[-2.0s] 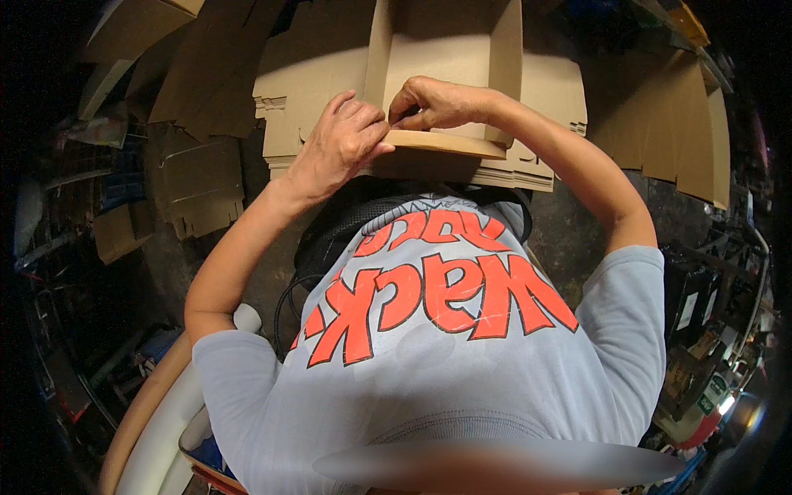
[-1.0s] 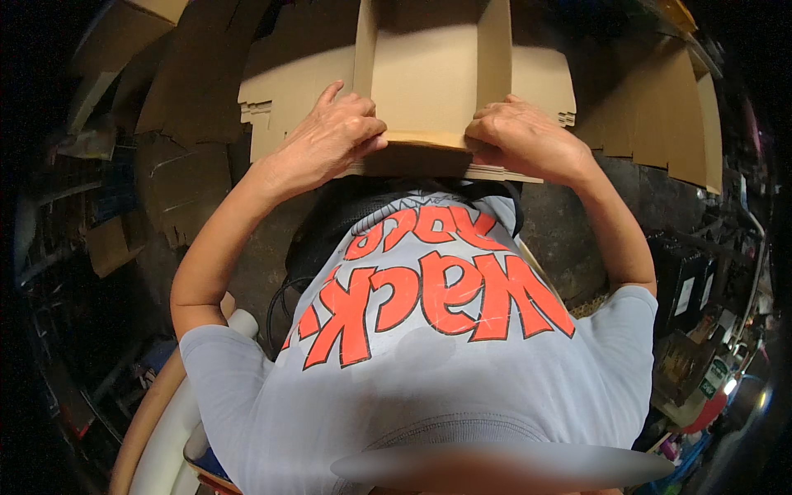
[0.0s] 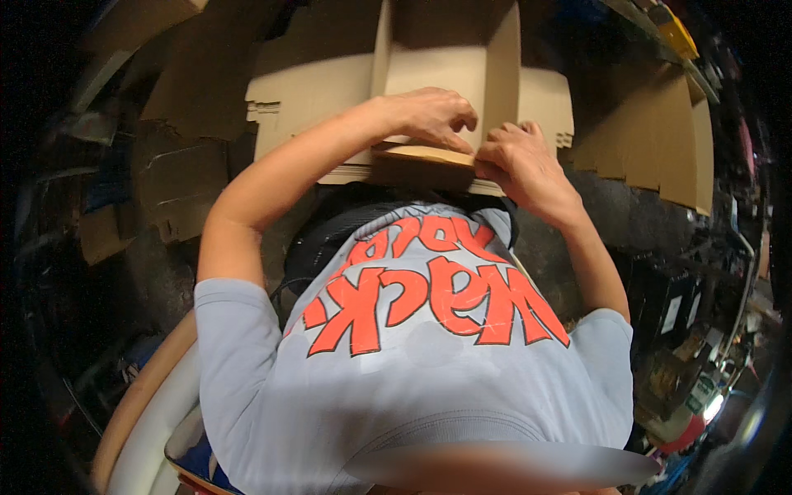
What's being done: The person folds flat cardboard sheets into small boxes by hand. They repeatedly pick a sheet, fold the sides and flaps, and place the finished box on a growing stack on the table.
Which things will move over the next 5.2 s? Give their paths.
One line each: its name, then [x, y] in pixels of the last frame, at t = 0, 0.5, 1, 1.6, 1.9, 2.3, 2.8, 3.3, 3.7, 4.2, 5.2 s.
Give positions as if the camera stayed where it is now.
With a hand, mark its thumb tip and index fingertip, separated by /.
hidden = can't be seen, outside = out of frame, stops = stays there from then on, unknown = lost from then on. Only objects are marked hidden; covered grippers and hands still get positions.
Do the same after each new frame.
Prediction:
brown cardboard box: [443, 80] [443, 81] [524, 97] outside outside [532, 98] [423, 98] [442, 81] [448, 84] [408, 61] [440, 57]
left hand: [467, 154]/[465, 126] [394, 145]/[383, 145] unknown
right hand: [483, 172]/[485, 166] [475, 159]/[473, 154] [635, 213]/[641, 180] unknown

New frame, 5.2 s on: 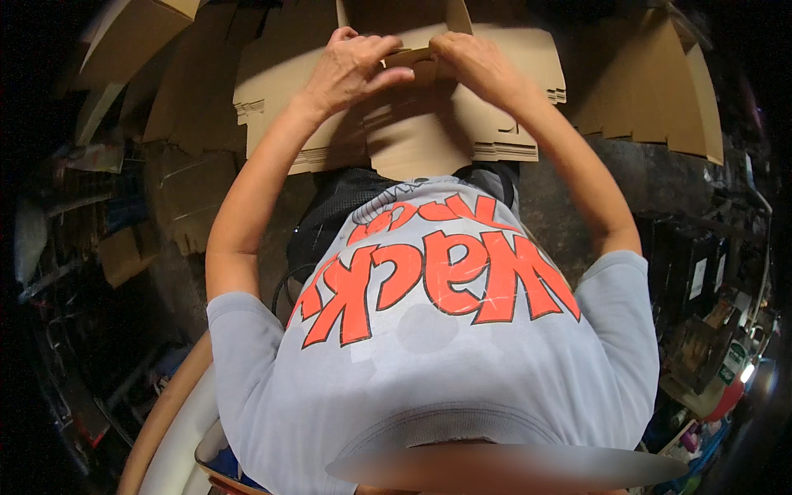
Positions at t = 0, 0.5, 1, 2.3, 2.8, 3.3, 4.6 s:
brown cardboard box: [406, 37] [407, 39] [386, 39] [388, 51] [390, 51] [386, 50] [406, 58]
left hand: [390, 63]/[385, 53] [379, 50]/[383, 28] [388, 53]/[373, 62] [374, 88]/[347, 83] [376, 89]/[348, 87] [380, 82]/[340, 85] [441, 87]/[428, 63]
right hand: [443, 56]/[435, 44] [459, 162]/[442, 119] [432, 48]/[432, 32] [404, 100]/[410, 84] [400, 101]/[416, 84] [429, 87]/[436, 69] [464, 98]/[459, 82]

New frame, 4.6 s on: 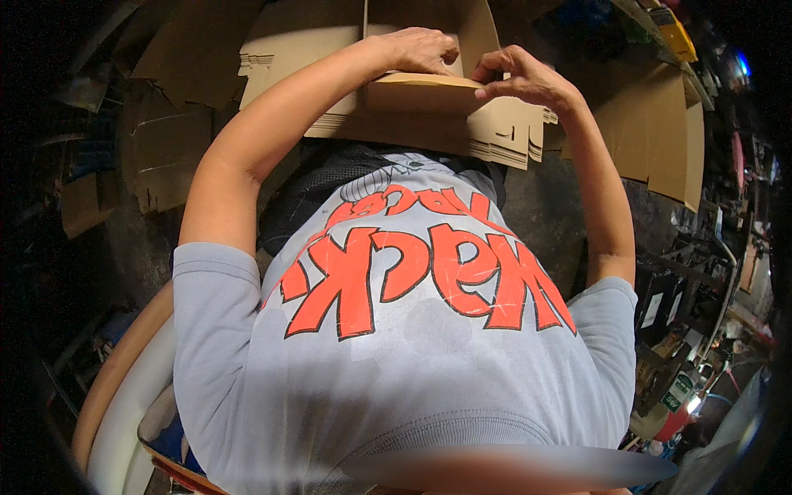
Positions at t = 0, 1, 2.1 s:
brown cardboard box: [429, 49] [469, 74] hidden
left hand: [454, 85]/[445, 59] outside unknown
right hand: [477, 101]/[474, 85] [538, 163]/[536, 130] unknown

